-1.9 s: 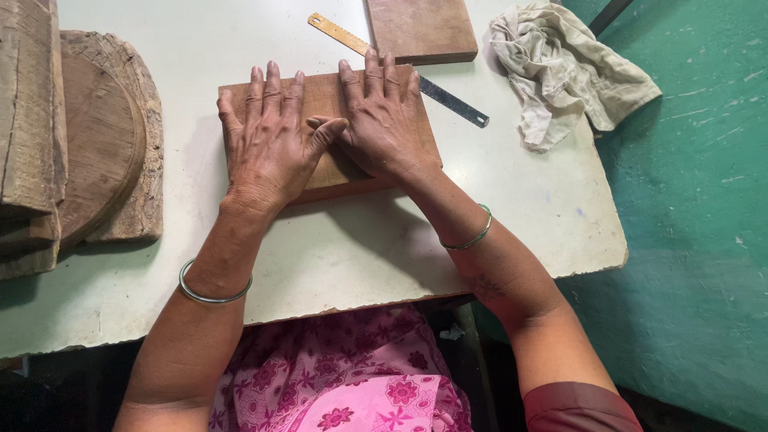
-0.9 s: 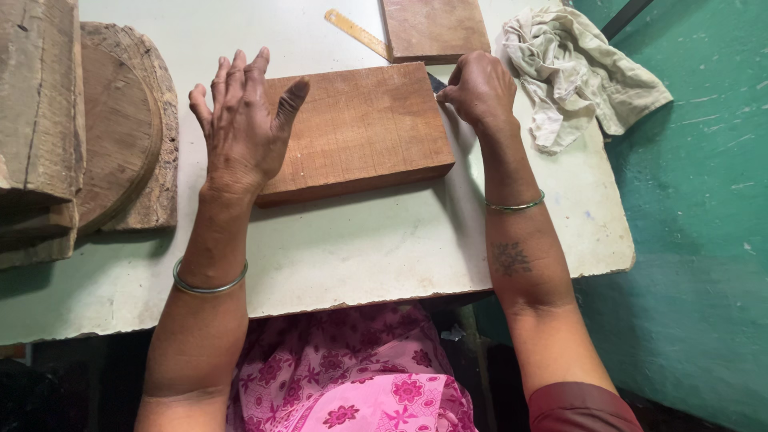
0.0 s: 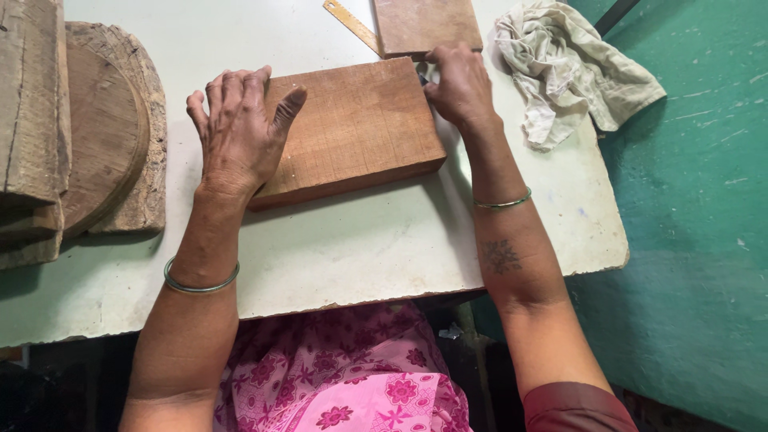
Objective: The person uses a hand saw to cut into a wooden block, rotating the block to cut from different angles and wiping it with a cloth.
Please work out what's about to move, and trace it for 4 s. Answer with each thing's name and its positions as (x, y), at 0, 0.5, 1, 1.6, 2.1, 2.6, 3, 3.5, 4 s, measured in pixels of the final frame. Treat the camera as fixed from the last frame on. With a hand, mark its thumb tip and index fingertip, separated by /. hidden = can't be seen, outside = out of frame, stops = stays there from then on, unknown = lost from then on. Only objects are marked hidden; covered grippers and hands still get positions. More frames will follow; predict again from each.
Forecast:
yellow and black hacksaw blade: (416, 71) (414, 68) (412, 70) (379, 84) (435, 135) (438, 120) (415, 129) (419, 126) (405, 121)
small flat wooden board: (426, 18) (407, 4) stops
left hand: (304, 102)/(268, 79) (307, 104)/(267, 79) (305, 106)/(264, 78) (196, 79)/(178, 46) (171, 102)/(147, 51) (181, 105)/(182, 64) (179, 101)/(200, 63) (180, 94)/(202, 63) (185, 89)/(210, 69)
right hand: (428, 88)/(428, 62) (425, 85)/(428, 71) (428, 82)/(434, 81) (413, 104)/(413, 96) (454, 150)/(463, 145) (462, 138)/(467, 130) (453, 150)/(460, 138) (458, 157)/(457, 149) (444, 147)/(452, 142)

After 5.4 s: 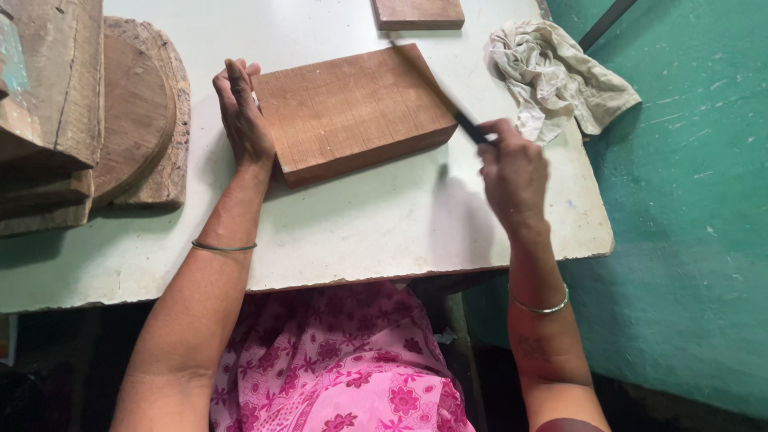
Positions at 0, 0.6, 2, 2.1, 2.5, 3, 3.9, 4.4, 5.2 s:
yellow and black hacksaw blade: (452, 110) (436, 123) (480, 42) (515, 38) (504, 46) (503, 53) (446, 101) (451, 102) (378, 160)
left hand: (229, 73)/(241, 62) (231, 73)/(242, 63) (234, 71)/(253, 65) (234, 70)/(253, 66) (234, 71)/(253, 67) (236, 73)/(256, 66) (197, 85)/(224, 58) (199, 80)/(230, 58) (204, 77)/(241, 61)
right hand: (476, 147)/(474, 131) (465, 164)/(463, 136) (527, 55)/(519, 28) (546, 49)/(535, 27) (532, 61)/(528, 40) (535, 68)/(528, 54) (471, 136)/(479, 138) (474, 139)/(479, 128) (443, 184)/(435, 174)

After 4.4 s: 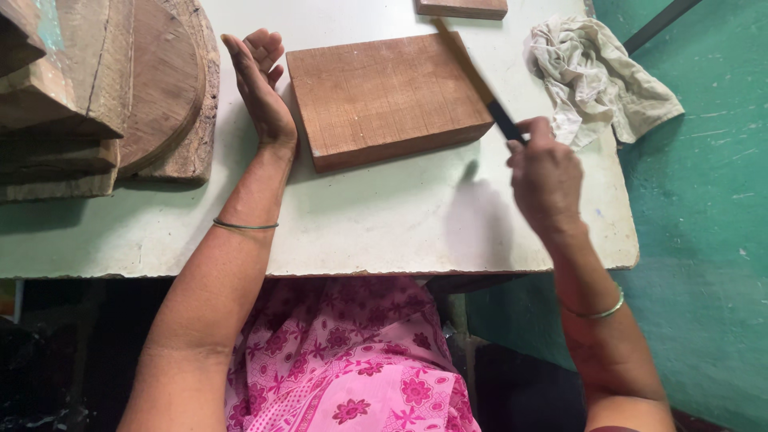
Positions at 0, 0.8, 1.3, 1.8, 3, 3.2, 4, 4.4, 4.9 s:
large rectangular wooden block: (389, 100) (389, 100) (388, 101) (385, 98) (409, 101) (419, 95) (446, 116) (430, 120) (422, 118)
yellow and black hacksaw blade: (491, 101) (408, 153) (498, 77) (498, 82) (506, 83) (506, 81) (639, 107) (598, 102) (580, 94)
left hand: (232, 53)/(263, 32) (238, 50)/(274, 36) (262, 48)/(277, 43) (306, 66)/(292, 84) (399, 123)/(353, 67) (409, 123)/(380, 29) (396, 135)/(438, 105) (378, 153)/(421, 134) (398, 184)/(383, 76)
right hand: (510, 142)/(517, 130) (473, 185)/(466, 173) (471, 138)/(491, 138) (472, 137)/(487, 136) (475, 138)/(478, 138) (486, 134)/(482, 136) (579, 133)/(573, 140) (554, 136)/(553, 131) (539, 143)/(545, 126)

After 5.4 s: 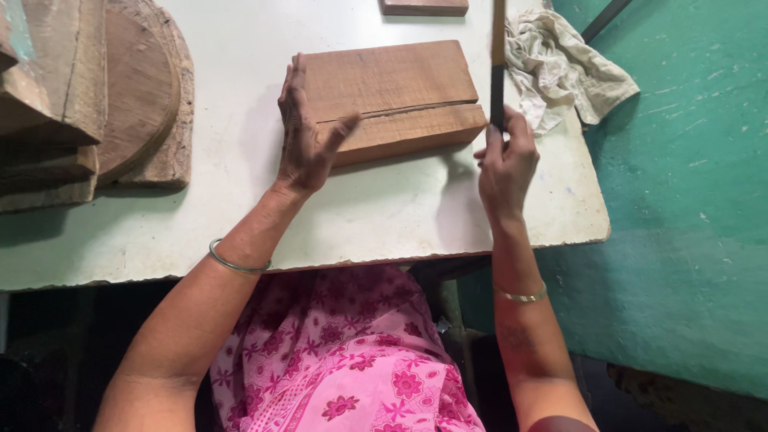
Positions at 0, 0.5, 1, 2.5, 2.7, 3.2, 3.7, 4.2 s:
yellow and black hacksaw blade: (498, 66) (497, 116) (477, 122) (403, 151) (483, 112) (472, 118) (435, 137) (419, 160)
left hand: (360, 122)/(301, 59) (259, 85)/(260, 56) (261, 84)/(269, 58) (264, 83)/(286, 73) (265, 85)/(288, 74) (265, 84)/(289, 73) (261, 82)/(287, 73) (259, 81)/(287, 72)
right hand: (490, 126)/(488, 109) (507, 170)/(504, 142) (492, 177)/(492, 144) (454, 192)/(448, 165) (492, 164)/(495, 138) (489, 168)/(491, 152) (473, 187)/(474, 176) (474, 192)/(475, 186)

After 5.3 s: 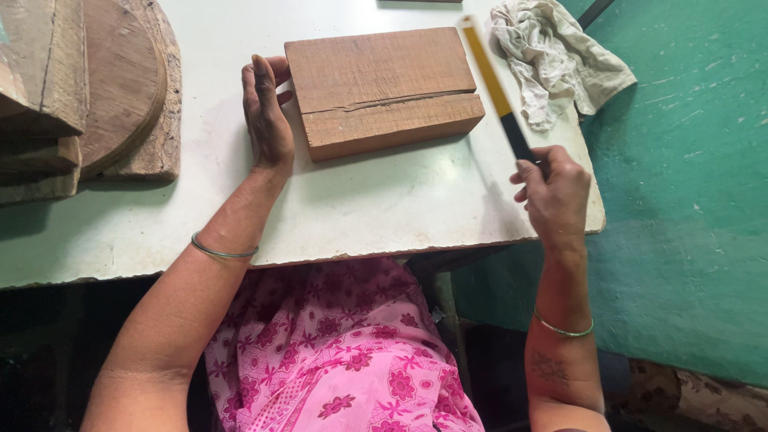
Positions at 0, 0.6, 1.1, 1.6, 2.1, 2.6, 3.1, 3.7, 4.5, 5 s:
large rectangular wooden block: (383, 91) (386, 89) (388, 89) (383, 86) (384, 83) (390, 71) (403, 62) (358, 67) stops
yellow and black hacksaw blade: (505, 114) (519, 77) (517, 80) (521, 84) (503, 78) (514, 75) (530, 76) (475, 66) (426, 93) (508, 56)
left hand: (258, 72)/(283, 68) (344, 91)/(288, 66) (343, 92)/(289, 44) (334, 78)/(290, 55) (337, 59)/(292, 37) (347, 62)/outside (363, 78)/outside (331, 103)/(272, 49) (325, 111)/(282, 73) (331, 108)/(291, 73)
right hand: (518, 160)/(521, 155) (492, 131)/(500, 135) (491, 134)/(497, 139) (497, 137)/(500, 137) (490, 133)/(491, 131) (495, 129)/(492, 129) (507, 129)/(506, 125) (475, 130)/(477, 120) (505, 124)/(497, 109) (554, 97)/(555, 87)

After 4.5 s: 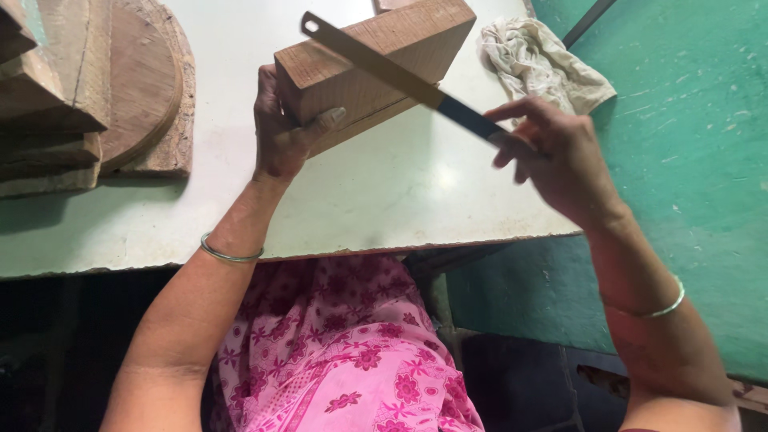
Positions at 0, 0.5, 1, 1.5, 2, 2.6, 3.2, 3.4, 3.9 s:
yellow and black hacksaw blade: (434, 98) (508, 67) (545, 61) (527, 69) (454, 85) (475, 64) (478, 68) (455, 78) (516, 60)
right hand: (506, 127)/(499, 114) (550, 105)/(550, 96) (568, 105)/(573, 99) (549, 112)/(552, 106) (506, 131)/(514, 122) (513, 100)/(526, 90) (516, 112)/(528, 103) (510, 119)/(519, 108) (541, 124)/(555, 107)

